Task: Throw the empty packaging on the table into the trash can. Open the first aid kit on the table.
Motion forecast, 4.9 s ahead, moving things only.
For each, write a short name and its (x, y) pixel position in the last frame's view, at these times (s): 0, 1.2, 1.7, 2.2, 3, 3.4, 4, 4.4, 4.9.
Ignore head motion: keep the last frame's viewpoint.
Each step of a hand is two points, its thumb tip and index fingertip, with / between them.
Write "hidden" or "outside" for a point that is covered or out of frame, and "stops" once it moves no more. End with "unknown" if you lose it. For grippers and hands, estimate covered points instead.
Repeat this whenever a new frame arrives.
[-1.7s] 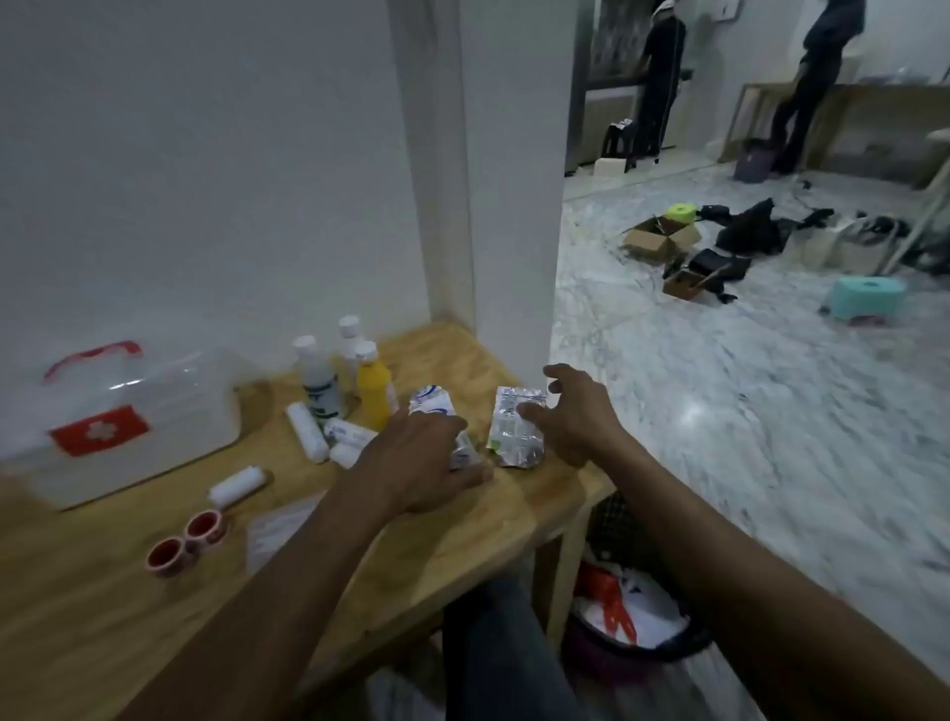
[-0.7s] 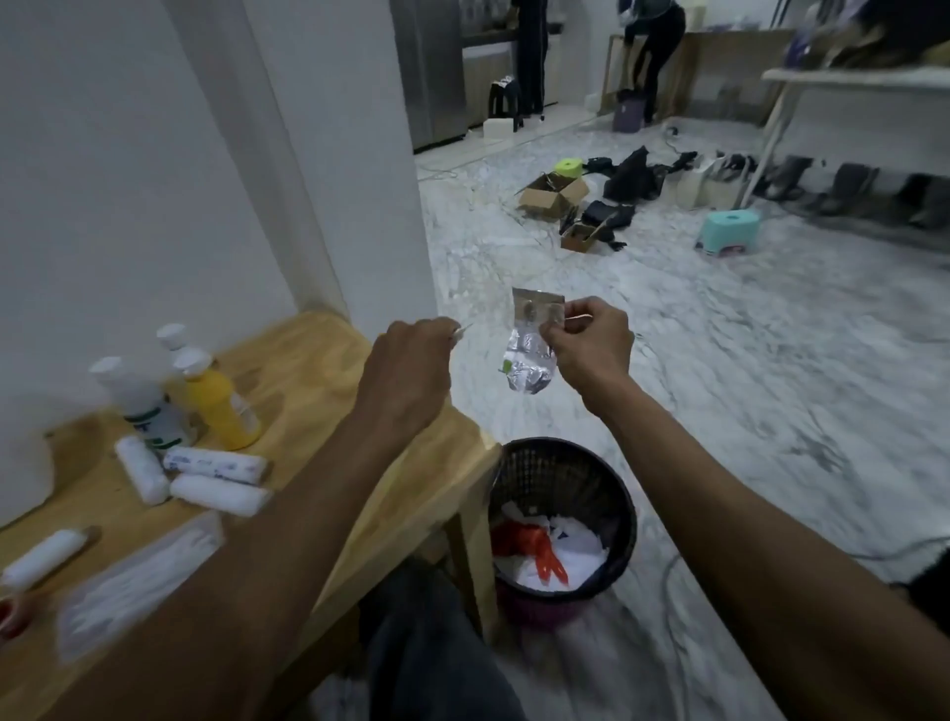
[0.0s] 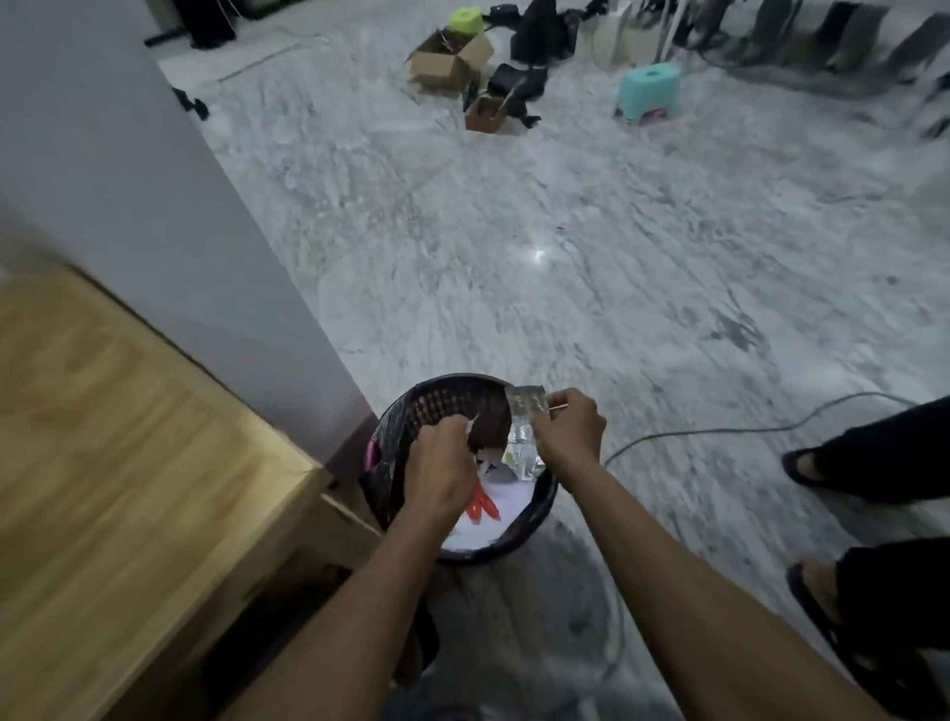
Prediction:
silver foil packet: (524, 433) (491, 517) (491, 517) hidden hidden hidden hidden hidden hidden
left hand: (446, 448)/(463, 461) (431, 341)/(386, 273) outside unknown
right hand: (540, 409)/(542, 407) (484, 308)/(506, 271) outside unknown

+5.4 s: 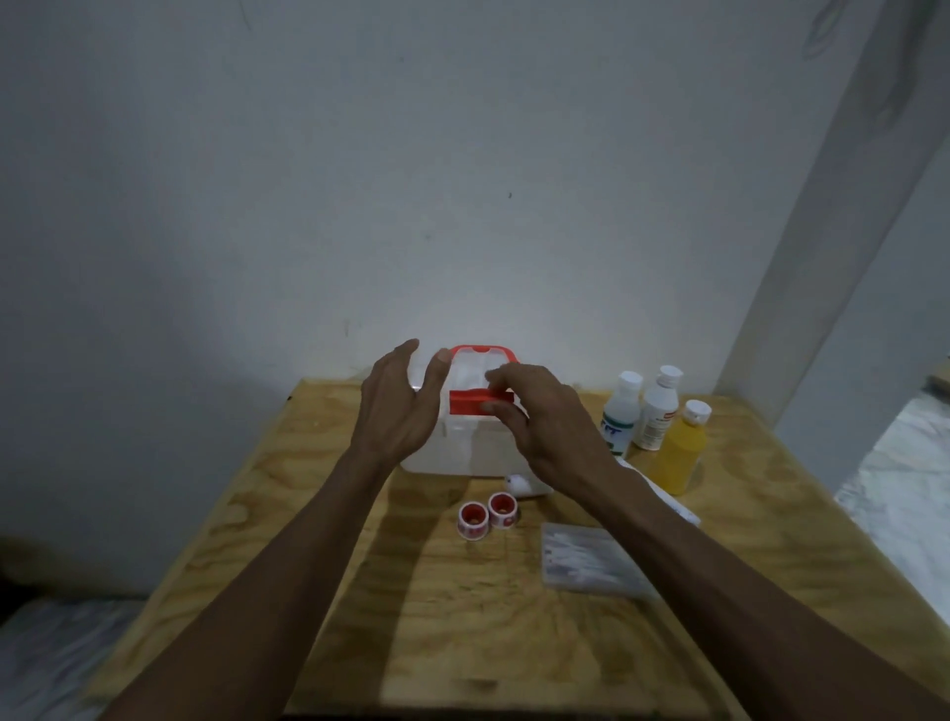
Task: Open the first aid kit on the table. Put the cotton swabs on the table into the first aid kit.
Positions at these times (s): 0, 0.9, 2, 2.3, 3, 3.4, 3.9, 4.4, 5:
clear box of cotton swabs: (597, 560) (597, 560) (597, 560) (597, 560) (605, 566) (574, 456) (535, 389) (511, 403) (505, 414)
left hand: (444, 352)/(415, 336) (438, 352)/(401, 338) (474, 375)/(436, 348) (467, 378)/(439, 350) (458, 385)/(447, 358) (456, 386)/(446, 359) (461, 372)/(451, 348) stops
right hand: (487, 399)/(489, 384) (489, 249)/(501, 246) (503, 245)/(513, 212) (524, 275)/(528, 259) (565, 599)/(526, 522) (531, 444)/(531, 390) (495, 351)/(528, 327) (492, 403)/(511, 377) (502, 382)/(510, 393)

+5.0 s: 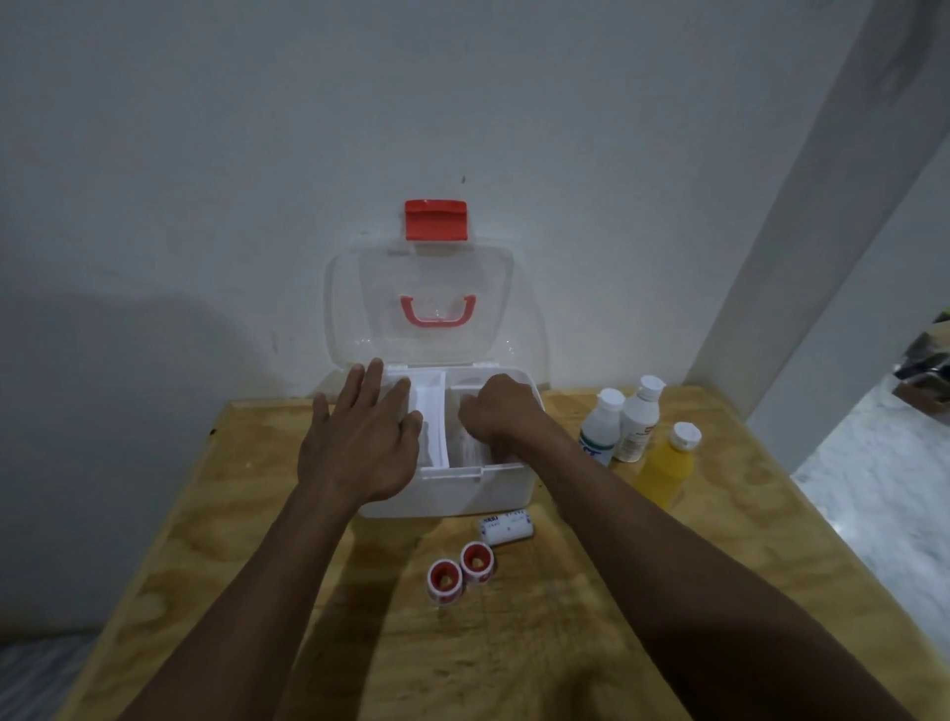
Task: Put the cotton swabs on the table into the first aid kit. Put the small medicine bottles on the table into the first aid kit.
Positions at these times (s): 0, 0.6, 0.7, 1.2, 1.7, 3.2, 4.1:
red and white tape roll: (444, 580) (444, 580) (444, 580) (444, 580) (444, 580) (372, 474) (365, 406)
red and white tape roll: (477, 562) (477, 562) (477, 562) (477, 562) (477, 562) (441, 443) (390, 396)
left hand: (415, 410)/(403, 371) (415, 410)/(405, 371) (415, 410)/(405, 371) (416, 411)/(404, 371) (412, 386)/(392, 357) (377, 486)/(375, 472) (378, 404)/(370, 396)
right hand: (467, 404)/(476, 416) (457, 371)/(466, 397) (453, 372)/(458, 396) (442, 374)/(429, 412) (482, 369)/(482, 378) (446, 456)/(437, 440) (397, 395)/(385, 380)

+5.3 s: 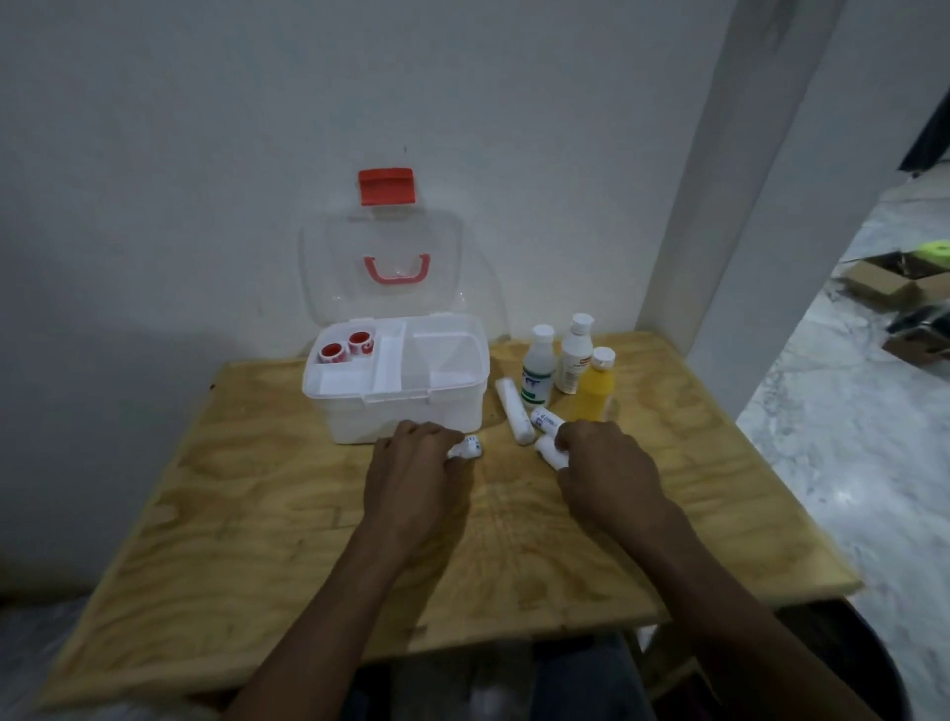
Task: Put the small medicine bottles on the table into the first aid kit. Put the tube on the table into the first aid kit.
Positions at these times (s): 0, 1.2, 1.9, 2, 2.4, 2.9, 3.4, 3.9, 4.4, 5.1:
short wrapped gauze roll: (462, 447) (323, 367) (352, 381) (354, 380) (344, 381) (332, 382) stops
long white gauze roll: (555, 455) (391, 335) (385, 369) stops
long gauze roll with blue print: (551, 425) hidden hidden hidden hidden (561, 427) (574, 444) (580, 455) (515, 388) (453, 351)
long white gauze roll: (515, 410) (515, 410) (515, 410) (515, 410) (515, 410) (521, 405) (518, 402) (535, 444) (427, 390) (418, 356)
left hand: (459, 453)/(467, 449) (323, 377)/(316, 357) (339, 367)/(333, 356) (340, 368)/(333, 354) (371, 364)/(359, 347) (534, 422)/(541, 407) (524, 425)/(525, 417) (542, 447)/(516, 408) (442, 410)/(422, 315) (426, 349)/(419, 323)
right hand: (555, 447)/(560, 442) (372, 331)/(394, 287) (372, 350)/(387, 340) (373, 345)/(387, 338) (450, 346)/(449, 334) (574, 428)/(566, 420) (590, 459)/(594, 445) (586, 468)/(584, 441) (507, 403)/(512, 313) (452, 345)/(450, 320)

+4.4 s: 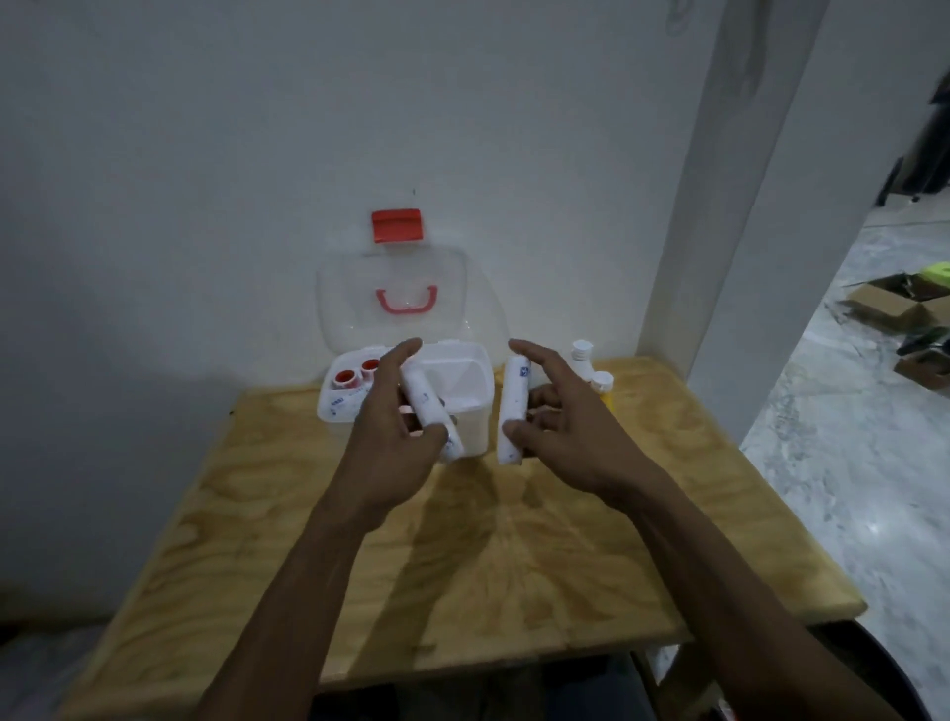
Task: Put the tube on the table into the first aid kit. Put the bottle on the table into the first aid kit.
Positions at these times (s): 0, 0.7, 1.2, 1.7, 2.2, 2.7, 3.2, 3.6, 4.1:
long gauze roll with blue print: (514, 409) (457, 376) (447, 390) (443, 403) stops
long white gauze roll: (432, 412) (424, 380) (420, 392) (420, 396) (420, 400) stops
white bottle with green label: (540, 380) (540, 380) (540, 380) (540, 380) (540, 380) (540, 380) (555, 380) (563, 399) (418, 320)
yellow bottle with white cap: (601, 392) (601, 392) (601, 392) (601, 392) (601, 392) (601, 392) (597, 413) (620, 402) (484, 321)
left hand: (446, 431)/(427, 342) (431, 373)/(425, 349) (425, 386)/(428, 372) (411, 378)/(427, 382) (417, 376)/(428, 373) (537, 357)/(531, 320) (557, 379)/(559, 350) (561, 378)/(565, 354) (412, 307)/(415, 276)
right hand: (507, 423)/(510, 339) (456, 370)/(454, 346) (455, 392)/(442, 369) (458, 392)/(437, 367) (474, 379)/(446, 355) (598, 358)/(599, 331) (594, 393)/(597, 370) (621, 378)/(627, 364) (487, 303)/(491, 282)

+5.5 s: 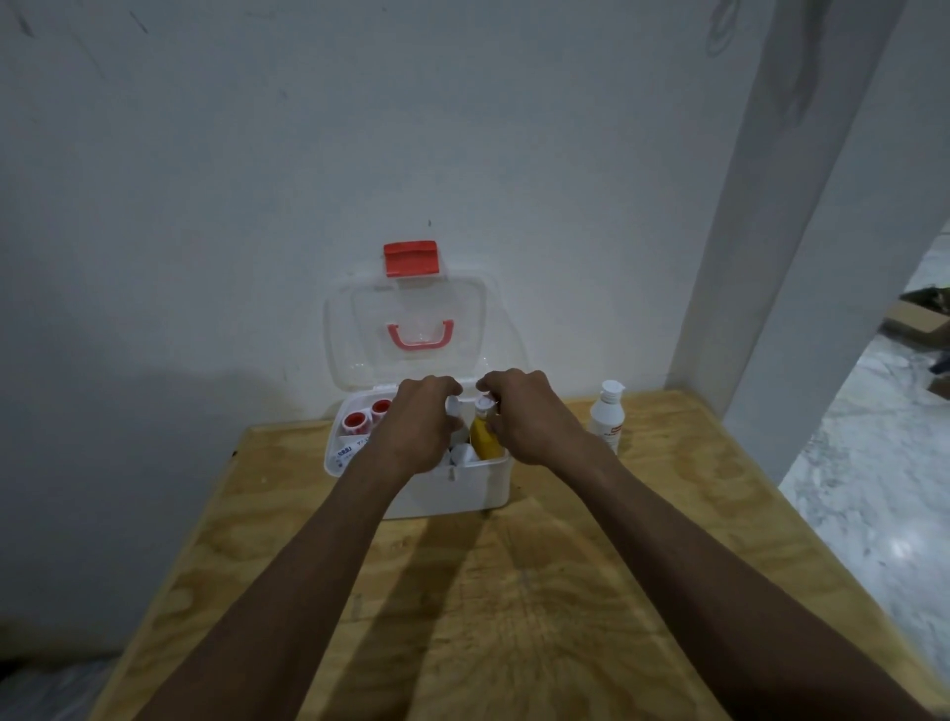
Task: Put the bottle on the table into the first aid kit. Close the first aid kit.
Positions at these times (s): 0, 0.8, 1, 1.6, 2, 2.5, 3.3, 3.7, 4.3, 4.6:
white bottle with red-printed label: (606, 419) (599, 429) (592, 424) (467, 358) (464, 394) stops
left hand: (458, 422)/(458, 382) (416, 422)/(404, 401) (416, 424)/(407, 402) (414, 426)/(406, 402) (412, 427)/(404, 402) (411, 427)/(403, 401) (412, 427)/(404, 401) (412, 427)/(406, 402) (411, 428)/(405, 400) (411, 425)/(393, 403)
right hand: (493, 414)/(480, 377) (601, 398)/(595, 384) (598, 399)/(588, 383) (464, 315)/(467, 291) (450, 368)/(453, 342) (449, 382)/(457, 377) (450, 380)/(457, 375) (438, 279)/(451, 263) (418, 248)/(429, 242) (424, 279)/(425, 279)

